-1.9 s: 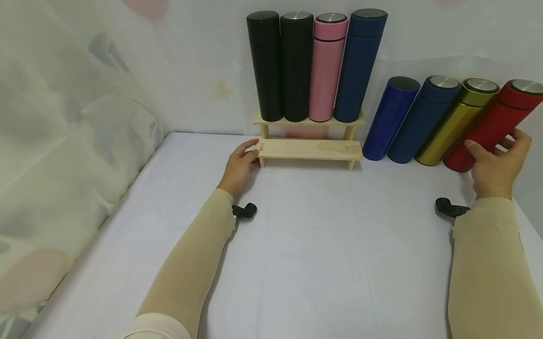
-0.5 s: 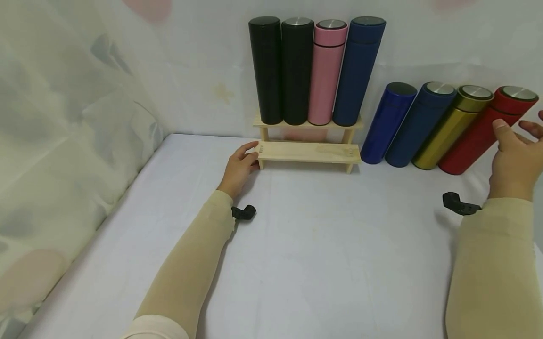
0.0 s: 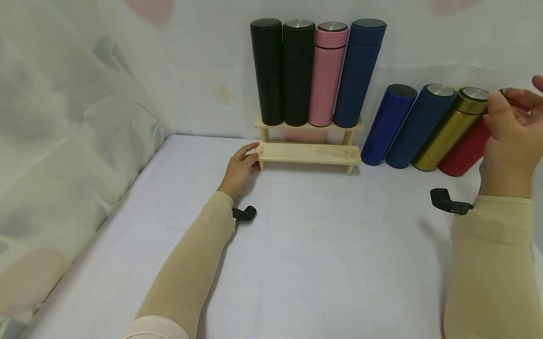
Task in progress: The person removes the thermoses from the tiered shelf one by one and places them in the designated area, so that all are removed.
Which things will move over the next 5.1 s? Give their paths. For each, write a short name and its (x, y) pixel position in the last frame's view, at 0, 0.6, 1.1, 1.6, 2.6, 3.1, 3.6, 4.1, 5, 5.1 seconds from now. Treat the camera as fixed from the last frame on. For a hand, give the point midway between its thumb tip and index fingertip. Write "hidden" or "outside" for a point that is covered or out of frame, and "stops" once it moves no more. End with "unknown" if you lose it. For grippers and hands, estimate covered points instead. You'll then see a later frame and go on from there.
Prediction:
navy thermos with dark lid: (358, 73) (358, 73) (358, 73) (358, 73) (358, 71) (358, 72) (359, 79) (363, 90) (396, 111) (397, 113)

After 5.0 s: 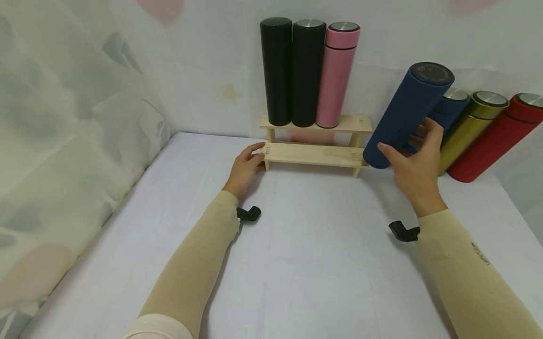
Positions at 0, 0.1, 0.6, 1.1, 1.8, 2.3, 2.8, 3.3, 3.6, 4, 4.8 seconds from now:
navy thermos with dark lid: (406, 114) (408, 116) (412, 125) (407, 133) (402, 141) (401, 143) (400, 144) (404, 134) stops
right hand: (395, 127) (397, 129) (404, 137) (401, 143) (396, 150) (396, 152) (400, 146) (410, 138) (418, 134) (429, 127) (429, 121)

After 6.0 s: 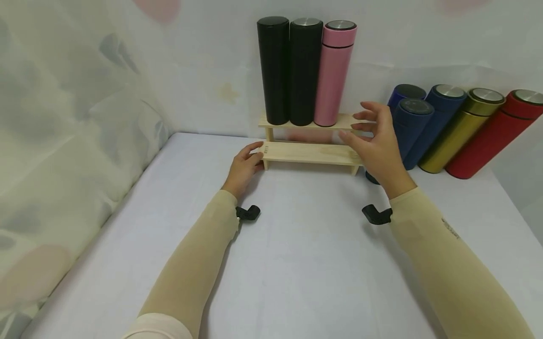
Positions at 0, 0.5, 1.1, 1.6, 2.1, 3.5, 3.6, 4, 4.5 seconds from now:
pink thermos: (333, 73) (333, 73) (333, 72) (333, 72) (335, 73) (332, 97) (333, 98) (345, 110) (370, 131)
right hand: (346, 116) (336, 102) (331, 90) (327, 85) (327, 84) (325, 112) (325, 115) (336, 127) (358, 148)

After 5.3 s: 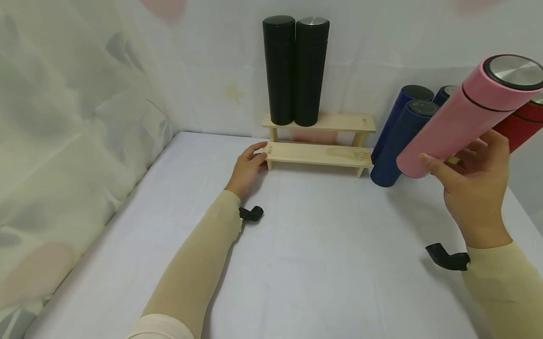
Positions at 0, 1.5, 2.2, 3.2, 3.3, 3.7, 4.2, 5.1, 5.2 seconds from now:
pink thermos: hidden (450, 141) (442, 149) stops

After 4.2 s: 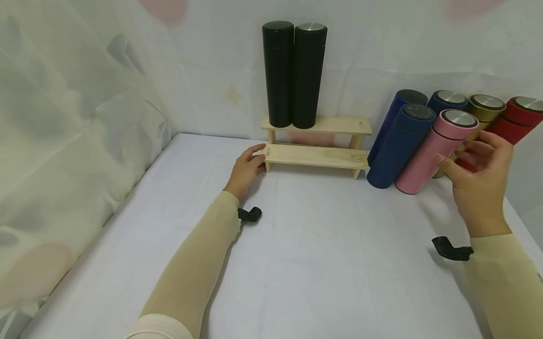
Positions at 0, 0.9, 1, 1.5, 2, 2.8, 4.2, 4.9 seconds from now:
black thermos with silver lid: (306, 75) (306, 75) (306, 75) (306, 75) (306, 75) (306, 75) (320, 93) (364, 120)
right hand: (455, 143) (437, 141) (428, 142) (377, 133) (338, 117) (309, 89) (312, 106) (354, 136)

